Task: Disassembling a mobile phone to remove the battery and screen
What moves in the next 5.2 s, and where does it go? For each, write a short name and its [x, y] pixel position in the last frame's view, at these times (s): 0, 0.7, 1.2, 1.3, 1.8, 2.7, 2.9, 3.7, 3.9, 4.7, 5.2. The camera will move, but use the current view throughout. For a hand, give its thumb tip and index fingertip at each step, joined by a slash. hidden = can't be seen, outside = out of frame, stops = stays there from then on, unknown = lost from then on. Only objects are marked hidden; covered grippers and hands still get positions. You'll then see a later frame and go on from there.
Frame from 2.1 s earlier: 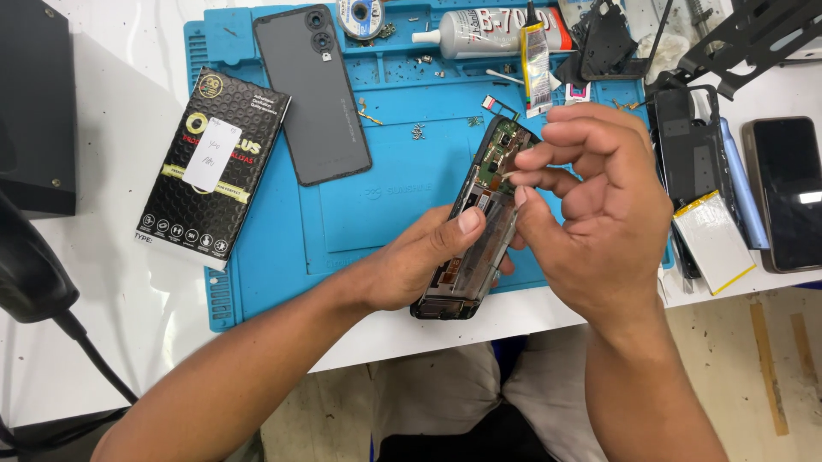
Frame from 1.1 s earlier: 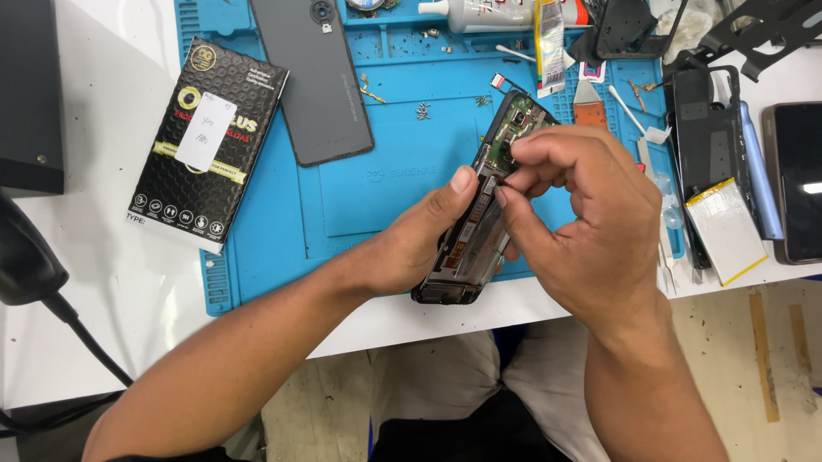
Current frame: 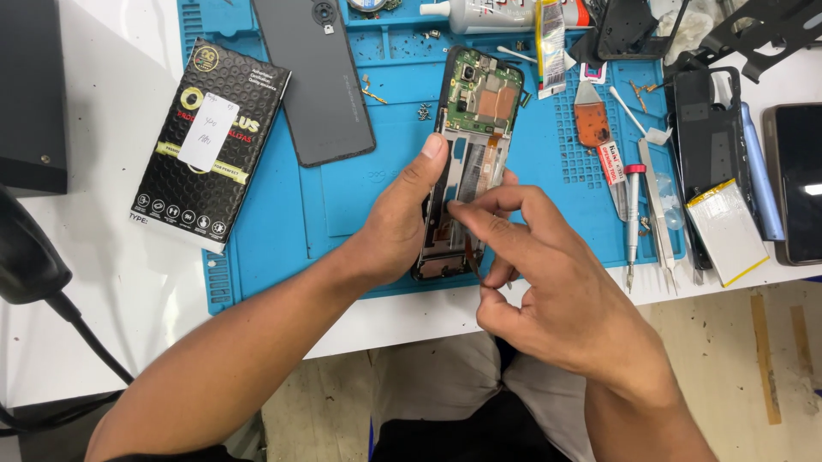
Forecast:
phone chassis with circuit board: [470, 164] [458, 155] [449, 146] [448, 146] [447, 144] [465, 140] [465, 137] [496, 135] [493, 136] [487, 147] [476, 150]
left hand: [435, 139]/[509, 174] [418, 131]/[504, 170] [414, 134]/[491, 152] [416, 134]/[493, 153] [415, 130]/[490, 142] [461, 154]/[483, 124] [463, 152]/[483, 120] [505, 220]/[479, 100] [503, 222]/[489, 105] [479, 234]/[509, 135] [475, 235]/[512, 139]
right hand: [492, 289]/[452, 214] [416, 315]/[445, 231] [412, 278]/[443, 224] [414, 276]/[444, 223] [424, 267]/[443, 220] [484, 264]/[484, 221] [480, 263]/[481, 220] [519, 258]/[508, 219] [519, 262]/[508, 220] [509, 264]/[498, 230] [490, 267]/[494, 225]

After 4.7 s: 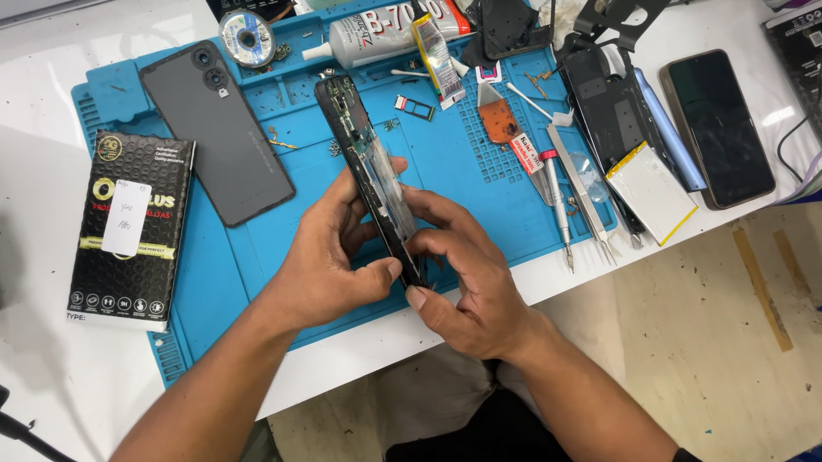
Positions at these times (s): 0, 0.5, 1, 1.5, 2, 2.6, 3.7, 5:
phone chassis with circuit board: [374, 180] [365, 185] [359, 190] [391, 180] [423, 176] [480, 171] [458, 188] [359, 118]
phone screen panel with flex cable: hidden hidden hidden [337, 187] [353, 196] [356, 197] [398, 210] [370, 207]
left hand: [391, 261]/[398, 161] [386, 264]/[399, 165] [385, 259]/[392, 168] [366, 258]/[398, 203] [354, 256]/[406, 189] [343, 245]/[401, 191] [375, 209]/[396, 212] [327, 211]/[354, 250]
right hand: [414, 287]/[406, 254] [405, 292]/[403, 250] [398, 298]/[405, 238] [425, 292]/[426, 224] [478, 292]/[461, 215] [561, 280]/[521, 195] [497, 245]/[471, 193] [446, 279]/[478, 247]

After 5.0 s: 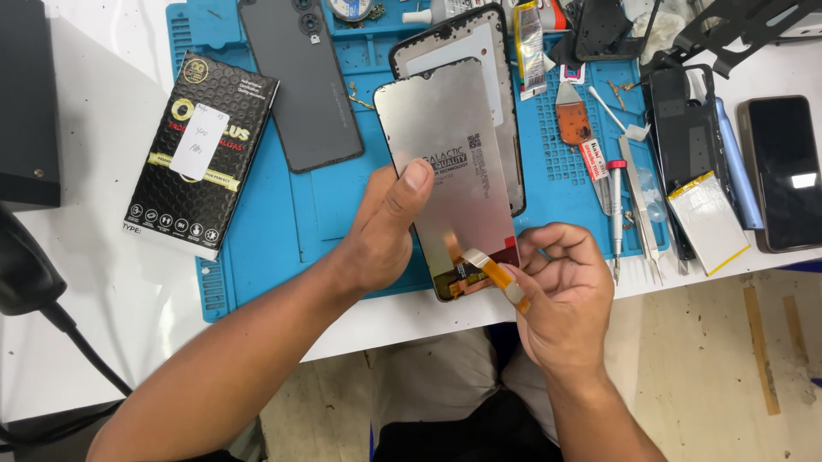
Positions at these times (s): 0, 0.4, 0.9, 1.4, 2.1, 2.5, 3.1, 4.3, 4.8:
phone chassis with circuit board: [469, 83] [471, 97] [467, 131] [454, 131] [448, 134] [475, 157] [495, 168] [510, 186] [505, 180]
phone screen panel with flex cable: [448, 177] [494, 211] outside [724, 423] hidden hidden hidden hidden hidden
left hand: [415, 169]/[426, 215] [433, 172]/[490, 181] [461, 182]/[486, 153] [452, 181]/[468, 152] [442, 180]/[463, 147] [462, 193]/[492, 174] [466, 204]/[506, 197] [477, 221]/[521, 204] [480, 192]/[447, 98]
right hand: [503, 264]/[540, 238] [536, 299]/[545, 258] outside [773, 424]/[751, 412] [809, 313]/outside unknown

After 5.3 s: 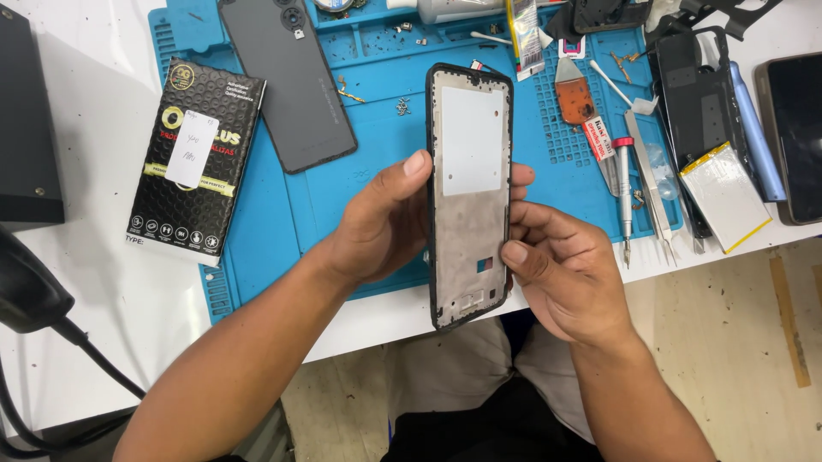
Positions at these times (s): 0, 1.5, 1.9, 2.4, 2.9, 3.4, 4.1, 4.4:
phone chassis with circuit board: [470, 195] [466, 194] [476, 207] [476, 225] stops
metal tweezers: [650, 187] [698, 177] [700, 264] [607, 315] [602, 315] [577, 320] [593, 321] [585, 318]
left hand: [427, 158]/[512, 163] [474, 263]/[473, 143] [497, 271]/[486, 141] [508, 275]/[488, 153] [510, 278]/[492, 155] [512, 270]/[494, 161] stops
right hand: [510, 253]/[503, 210] [684, 210]/[707, 172] [622, 258]/[643, 248] [560, 280]/[581, 288] [554, 281]/[575, 290] [544, 282]/[553, 286] [552, 285]/[563, 291] [549, 280]/[558, 286]

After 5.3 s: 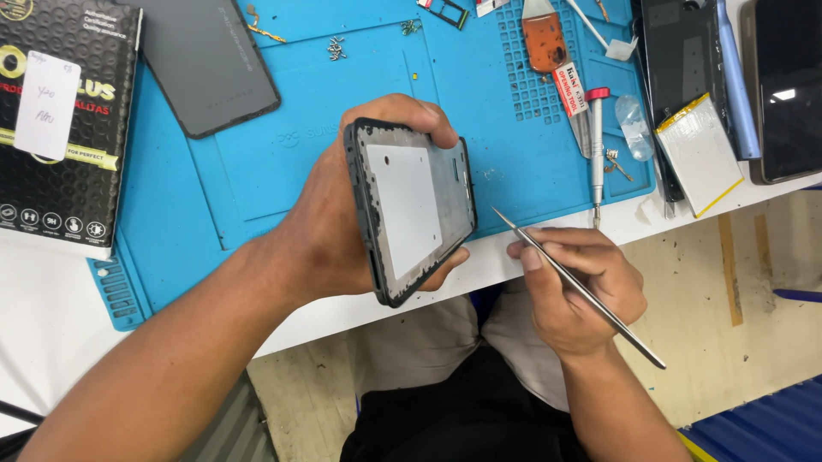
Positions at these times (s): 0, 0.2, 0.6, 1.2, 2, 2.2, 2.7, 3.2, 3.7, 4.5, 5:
phone chassis with circuit board: [410, 208] [410, 227] [413, 234] [413, 232] [408, 228] [410, 226] [408, 225] [408, 217] [408, 223] [390, 182] [392, 185]
metal tweezers: [579, 289] [571, 296] [565, 296] [562, 296] [532, 292] [527, 277] [532, 273] [521, 246] [562, 278] [528, 283] [518, 279]
left hand: [464, 262]/[429, 128] [467, 271]/[434, 145] [468, 278]/[436, 152] [473, 270]/[434, 152] [468, 269]/[435, 150] [469, 267]/[434, 148] [470, 267]/[435, 149] [463, 256]/[427, 140] [463, 265]/[426, 144] [431, 238]/[417, 116] [442, 243]/[419, 120]
right hand: [528, 248]/[546, 253] [521, 254]/[540, 263] [516, 252]/[530, 261] [512, 248]/[527, 261] [498, 247]/[513, 257] [492, 227]/[506, 239] [493, 226]/[512, 244] [483, 196]/[497, 212] [511, 228]/[525, 243] [493, 239]/[509, 251] [484, 231]/[502, 247]

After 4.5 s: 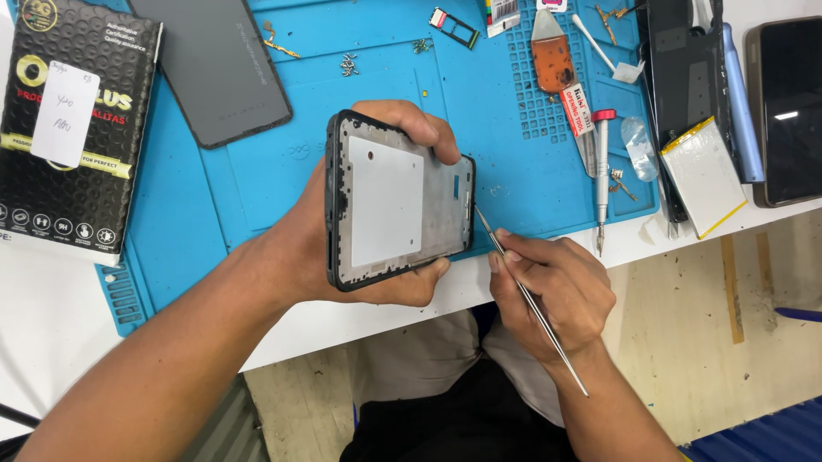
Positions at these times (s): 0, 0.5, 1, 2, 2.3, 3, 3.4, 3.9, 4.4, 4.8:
metal tweezers: [532, 302] [522, 298] [520, 288] [524, 292] [519, 282] [524, 289] [524, 282] [530, 284] [507, 271] [513, 265]
left hand: [438, 257]/[429, 139] [449, 262]/[431, 144] [447, 265]/[428, 146] [441, 265]/[430, 157] [439, 265]/[433, 160] [433, 266]/[434, 162] [436, 267]/[435, 162] [437, 268]/[435, 167] [440, 269]/[427, 155] [438, 268]/[429, 156]
right hand: [498, 256]/[513, 270] [489, 249]/[507, 265] [488, 243]/[505, 261] [491, 247]/[508, 263] [487, 235]/[503, 252] [488, 238]/[504, 254] [487, 234]/[506, 254] [489, 237]/[506, 256] [485, 225]/[495, 243] [482, 219]/[494, 234]

